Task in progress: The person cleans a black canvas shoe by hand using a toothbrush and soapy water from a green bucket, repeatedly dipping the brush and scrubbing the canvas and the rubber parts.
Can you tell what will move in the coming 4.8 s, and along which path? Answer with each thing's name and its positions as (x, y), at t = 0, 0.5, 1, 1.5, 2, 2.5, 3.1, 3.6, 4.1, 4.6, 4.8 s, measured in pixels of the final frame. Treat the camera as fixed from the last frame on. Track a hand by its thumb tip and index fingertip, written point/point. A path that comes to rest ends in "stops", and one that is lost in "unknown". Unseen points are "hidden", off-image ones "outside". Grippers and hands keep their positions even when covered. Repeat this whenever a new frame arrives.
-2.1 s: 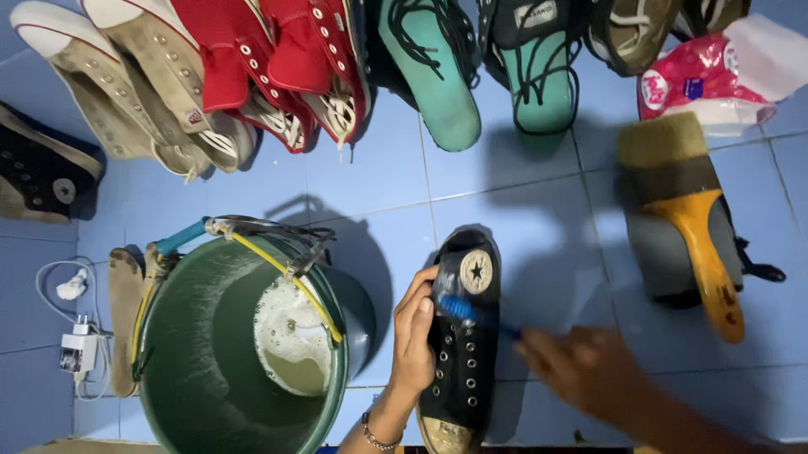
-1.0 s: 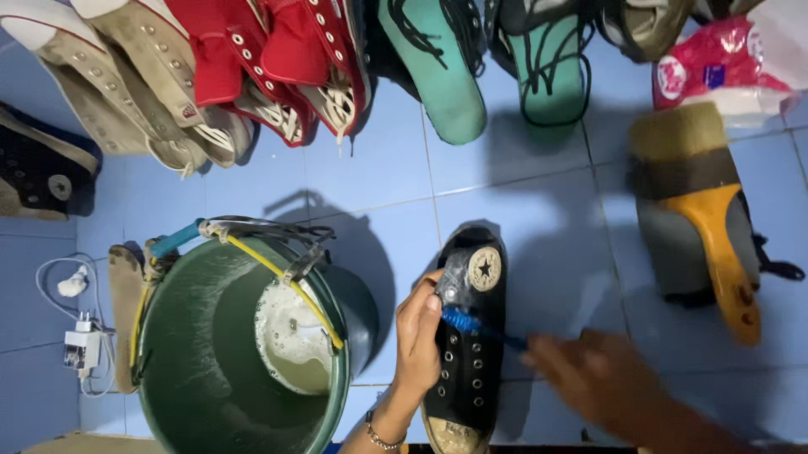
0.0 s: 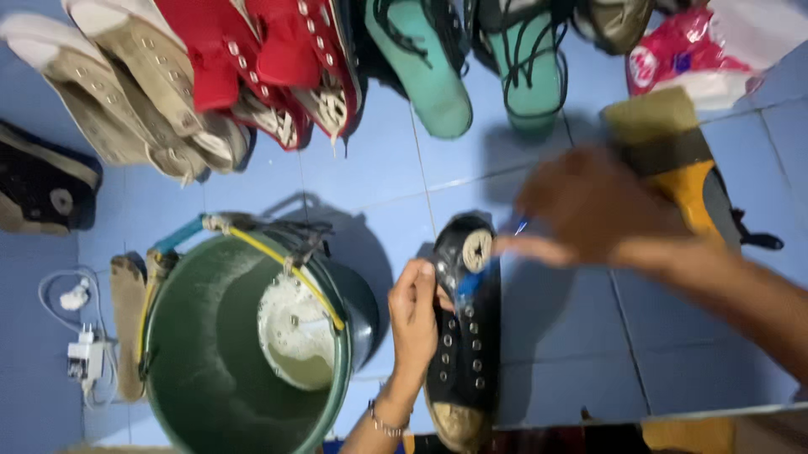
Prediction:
black high-top canvas shoe: (462, 334) (459, 334) (445, 336) (446, 336) (445, 334) (447, 336) (446, 336) (448, 339) (463, 341) stops
blue toothbrush: (497, 259) (502, 245) (490, 246) (495, 240) (505, 245) (500, 278) (506, 246) (499, 265) (508, 247) (499, 243) (499, 245)
left hand: (427, 274)/(441, 293) (412, 264)/(426, 272) (413, 258)/(422, 261) (412, 255)/(421, 256) (408, 260)/(419, 260) (411, 257)/(423, 251) (417, 255)/(429, 252) (413, 256)/(427, 250) (425, 274)/(452, 272) (421, 284)/(450, 261) (416, 287)/(448, 263)
right hand: (497, 254)/(517, 232) (505, 242)/(532, 214) (500, 239)/(521, 224) (501, 238)/(544, 224) (512, 247)/(543, 231) (504, 269)/(528, 261) (517, 246)/(544, 230) (500, 270)/(538, 238) (510, 247)/(549, 217) (500, 251)/(543, 220) (497, 246)/(537, 221)

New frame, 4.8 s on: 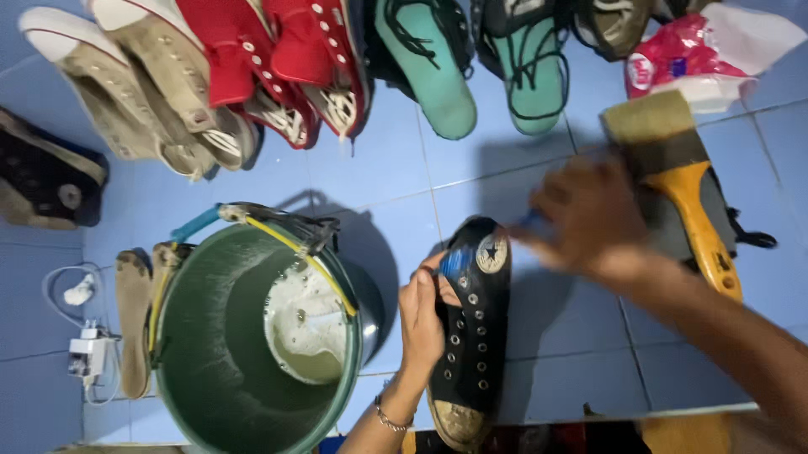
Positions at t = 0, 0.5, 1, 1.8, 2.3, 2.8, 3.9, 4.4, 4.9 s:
black high-top canvas shoe: (471, 334) (469, 333) (474, 332) (472, 328) (470, 330) (471, 328) (474, 311) (480, 310) (474, 315)
blue toothbrush: (502, 240) (497, 267) (513, 284) (518, 304) (506, 306) (513, 273) (510, 287) (512, 311) (504, 306)
left hand: (423, 278)/(453, 257) (427, 277)/(457, 266) (439, 272)/(458, 279) (430, 266)/(448, 274) (419, 276)/(439, 298) (449, 287)/(463, 266) (461, 294)/(461, 268) (464, 298)/(468, 268) (457, 304)/(469, 278)
right hand: (501, 240)/(540, 217) (495, 283)/(537, 241) (511, 299)/(544, 255) (505, 297)/(539, 272) (499, 282)/(530, 275) (544, 311)/(547, 308) (535, 318)/(543, 320) (536, 332)/(553, 336) (523, 327)/(551, 332)

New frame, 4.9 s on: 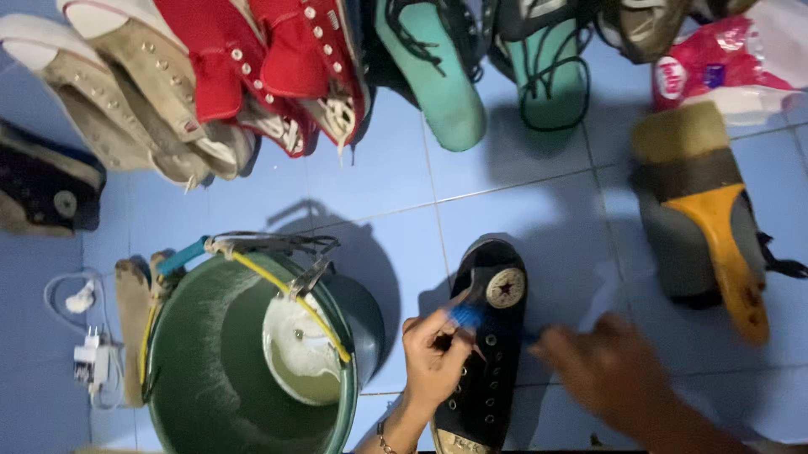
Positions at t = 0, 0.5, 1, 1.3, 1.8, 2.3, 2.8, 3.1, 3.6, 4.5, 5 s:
black high-top canvas shoe: (481, 349) (488, 355) (488, 365) (488, 370) (483, 377) (481, 375) (480, 373) (483, 374) (481, 374) (483, 376) (488, 368)
blue toothbrush: (513, 332) (519, 333) (558, 277) (553, 300) (507, 295) (501, 286) (522, 245) (519, 256) (500, 320) (533, 292) (543, 293)
left hand: (463, 335)/(477, 308) (469, 335)/(486, 308) (473, 336)/(478, 296) (464, 305)/(474, 327) (472, 299)/(476, 324) (468, 296)/(467, 332) (466, 291)/(471, 323) (459, 286)/(467, 318) (461, 287)/(457, 323) (454, 283)/(456, 316) (451, 277)/(461, 303)
right hand: (533, 357)/(563, 364) (550, 363)/(582, 378) (582, 312)/(603, 324) (579, 319)/(607, 298) (497, 244)/(537, 236) (505, 227)/(538, 239) (526, 169)/(566, 180) (510, 213)/(536, 215) (487, 253)/(515, 257) (545, 251)/(566, 252) (560, 254)/(579, 259)

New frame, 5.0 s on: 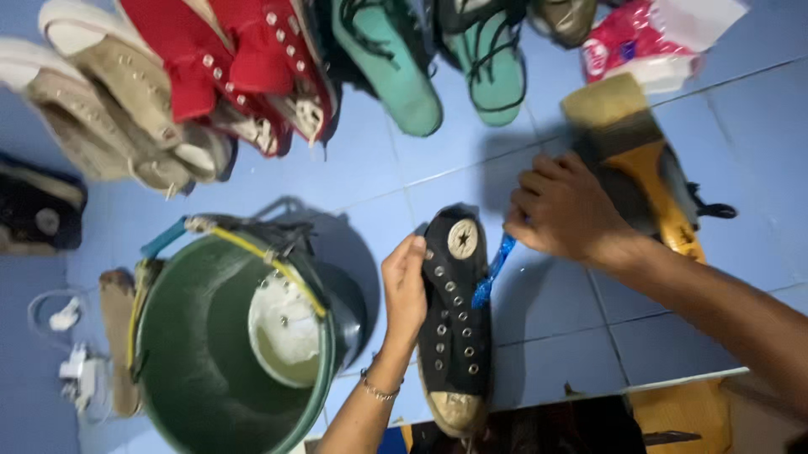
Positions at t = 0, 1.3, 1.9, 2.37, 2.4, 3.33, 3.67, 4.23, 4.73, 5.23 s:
black high-top canvas shoe: (456, 322) (459, 321) (443, 336) (379, 383) (379, 383) (379, 383) (379, 383) (379, 383) (379, 383) (472, 333)
blue toothbrush: (502, 252) (501, 332) (505, 116) (247, 310) (243, 320) hidden hidden (255, 337) (491, 229) (496, 241)
green plastic bucket: (240, 335) (240, 335) (240, 335) (240, 335) (240, 335) (254, 347) (250, 352) (245, 345) stops
left hand: (418, 247)/(429, 269) (422, 246)/(434, 273) (394, 301)/(404, 265) outside outside outside/(227, 445) outside/(225, 450) unknown
right hand: (513, 214)/(530, 218) (493, 297)/(518, 299) (541, 169)/(530, 173) (334, 300)/(268, 295) (331, 303)/(257, 307) (335, 330)/(346, 353) (296, 293)/(304, 308) (290, 339)/(275, 323) (521, 283)/(515, 253) (536, 281)/(521, 269)

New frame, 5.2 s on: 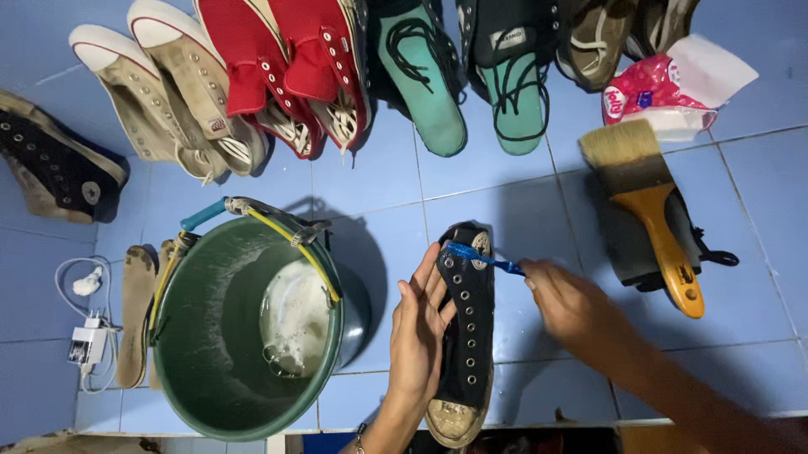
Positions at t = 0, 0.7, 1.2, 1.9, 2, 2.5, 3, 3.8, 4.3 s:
black high-top canvas shoe: (463, 334) (467, 327) (469, 331) (475, 330) (472, 337) (463, 339) (467, 329) (440, 337) (443, 339)
blue toothbrush: (497, 262) (494, 304) (522, 268) (515, 292) (510, 303) (519, 291) (524, 283) (508, 290) (515, 268)
left hand: (403, 289)/(437, 251) (402, 284)/(434, 246) (404, 283)/(431, 246) (436, 280)/(449, 253) (449, 279)/(454, 253) (434, 280)/(447, 306) (424, 267)/(446, 274) (430, 260)/(445, 266) (432, 262)/(446, 267)
right hand: (531, 304)/(518, 291) (553, 322)/(525, 302) (569, 303)/(548, 296) (550, 302)/(552, 300) (545, 307)/(551, 311) (543, 316)/(545, 314) (548, 293)/(559, 294) (524, 264)/(544, 262) (538, 238)/(553, 251)

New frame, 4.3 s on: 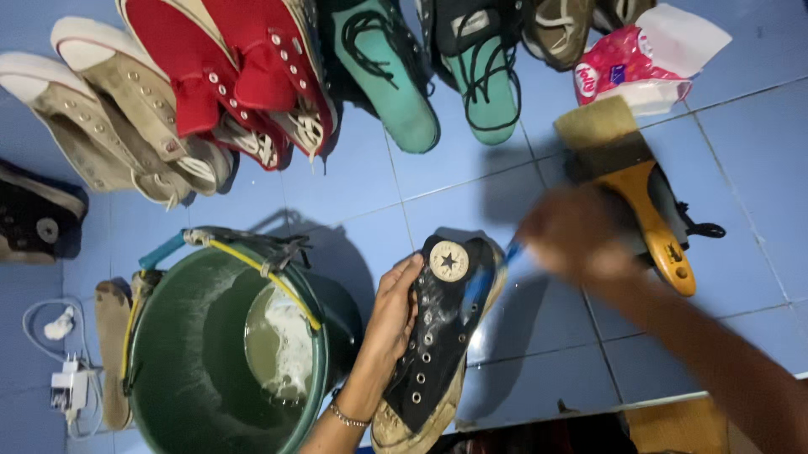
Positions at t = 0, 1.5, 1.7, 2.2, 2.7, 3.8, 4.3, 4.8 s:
black high-top canvas shoe: (436, 343) (452, 338) (453, 336) (461, 332) (460, 330) (457, 329) (455, 334) (457, 340)
blue toothbrush: (504, 262) (472, 272) (475, 266) (504, 263) (473, 275) (463, 319) (477, 247) (518, 236)
left hand: (418, 263)/(433, 265) (416, 282)/(425, 316) (417, 279)/(422, 299) (433, 265)/(449, 263) (422, 288)/(420, 256) (411, 289)/(418, 258) (434, 283)/(442, 256) (477, 302)/(440, 287)
right hand: (524, 229)/(541, 240) (485, 229)/(506, 244) (488, 239)/(512, 248) (512, 317)/(514, 317) (480, 339)/(484, 312) (480, 371)/(476, 366) (448, 322)/(475, 283) (504, 276)/(513, 261)

